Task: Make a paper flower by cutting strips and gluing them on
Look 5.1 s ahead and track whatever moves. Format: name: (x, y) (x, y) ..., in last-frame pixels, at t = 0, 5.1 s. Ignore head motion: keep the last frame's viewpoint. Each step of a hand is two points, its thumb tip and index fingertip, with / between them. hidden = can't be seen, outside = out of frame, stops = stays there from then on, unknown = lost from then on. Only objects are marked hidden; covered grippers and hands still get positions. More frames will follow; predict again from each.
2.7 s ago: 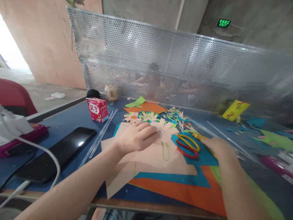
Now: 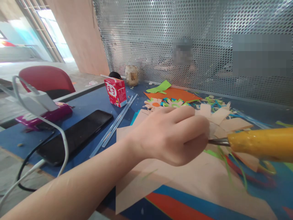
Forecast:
peach paper flower with blue center: (214, 133) (216, 124)
left hand: (205, 130)/(196, 135) (202, 117)/(189, 132)

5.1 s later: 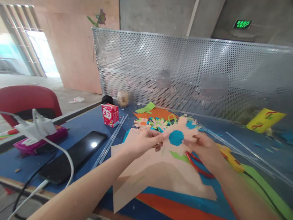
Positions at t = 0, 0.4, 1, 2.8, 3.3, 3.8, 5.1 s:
peach paper flower with blue center: (177, 138) (198, 140) (189, 152) (199, 166) (196, 163) (196, 159) (194, 159)
left hand: (168, 135)/(163, 145) (165, 137)/(167, 127) (168, 143)/(170, 134) unknown
right hand: (182, 139)/(185, 137) (190, 142)/(181, 143) (189, 152)/(189, 150) (224, 157)/(209, 156) (216, 159)/(207, 155) (218, 159)/(208, 157) (212, 162)/(207, 157)

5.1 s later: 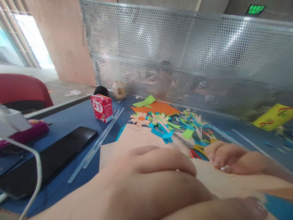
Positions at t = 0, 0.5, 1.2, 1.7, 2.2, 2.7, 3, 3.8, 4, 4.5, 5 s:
peach paper flower with blue center: (224, 185) (225, 184) (193, 145) (187, 149) (183, 153) (184, 152) (187, 151) (235, 202) (230, 196) (232, 198) (231, 179)
thin green paper strip: hidden hidden (179, 146) (170, 141) (172, 131) (176, 129) (170, 125) hidden hidden (218, 210) (218, 204)
right hand: (240, 179)/(237, 175) (246, 177)/(234, 173) (201, 150)/(203, 147) (198, 153)/(206, 154) (192, 154)/(201, 157) (195, 153)/(202, 156) (197, 153)/(203, 153) (252, 182)/(230, 180) (255, 185)/(235, 178) (252, 178)/(238, 181) (232, 165)/(221, 169)

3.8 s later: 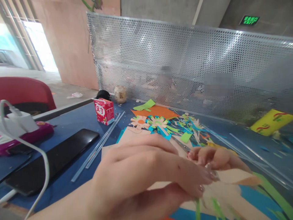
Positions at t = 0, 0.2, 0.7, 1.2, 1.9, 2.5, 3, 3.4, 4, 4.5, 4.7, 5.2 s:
peach paper flower with blue center: (217, 193) (214, 188) (216, 190) (220, 178) (187, 156) (187, 169) (186, 170) (185, 170) (185, 171) (184, 169) stops
thin green paper strip: (198, 208) (201, 205) (205, 202) (208, 200) (181, 126) (186, 141) (186, 145) stops
right hand: (236, 179)/(218, 178) (240, 182)/(222, 175) (237, 176)/(224, 178) (221, 165)/(212, 169) (201, 152)/(198, 143) (193, 154)/(196, 145) (191, 156)/(193, 147) (191, 156)/(193, 149) (191, 155)/(195, 149) (192, 156)/(197, 148) (191, 155)/(196, 149) (190, 154)/(195, 146)

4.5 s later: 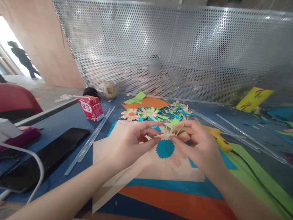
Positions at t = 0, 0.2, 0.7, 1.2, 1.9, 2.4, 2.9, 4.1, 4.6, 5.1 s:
peach paper flower with blue center: (165, 149) (165, 148) (166, 148) (164, 145) (166, 152) (164, 152) (164, 151) (164, 150) (161, 147) (160, 143)
thin green paper strip: (167, 128) (167, 127) (167, 128) (173, 131) (176, 131) (176, 132) (173, 132) hidden hidden hidden
left hand: (161, 138)/(162, 126) (160, 136)/(161, 125) (160, 137)/(158, 124) (161, 137)/(159, 120) (166, 142)/(160, 123) (164, 138)/(158, 122) (163, 137)/(158, 127) (155, 163)/(152, 168) (156, 188)/(157, 190) (163, 178)/(163, 188)
right hand: (172, 137)/(177, 129) (172, 136)/(176, 130) (172, 135)/(175, 128) (172, 138)/(177, 122) (171, 141)/(173, 121) (172, 140)/(173, 121) (170, 140)/(169, 121) (198, 130)/(189, 120) (173, 144)/(170, 128) (171, 145)/(170, 130)

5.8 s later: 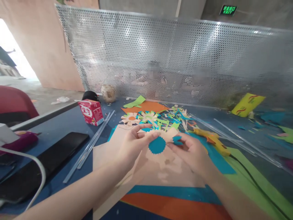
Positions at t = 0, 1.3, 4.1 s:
peach paper flower with blue center: (157, 145) (156, 151) (158, 134)
left hand: (158, 131)/(153, 127) (151, 126)/(147, 114) (150, 134)/(146, 142)

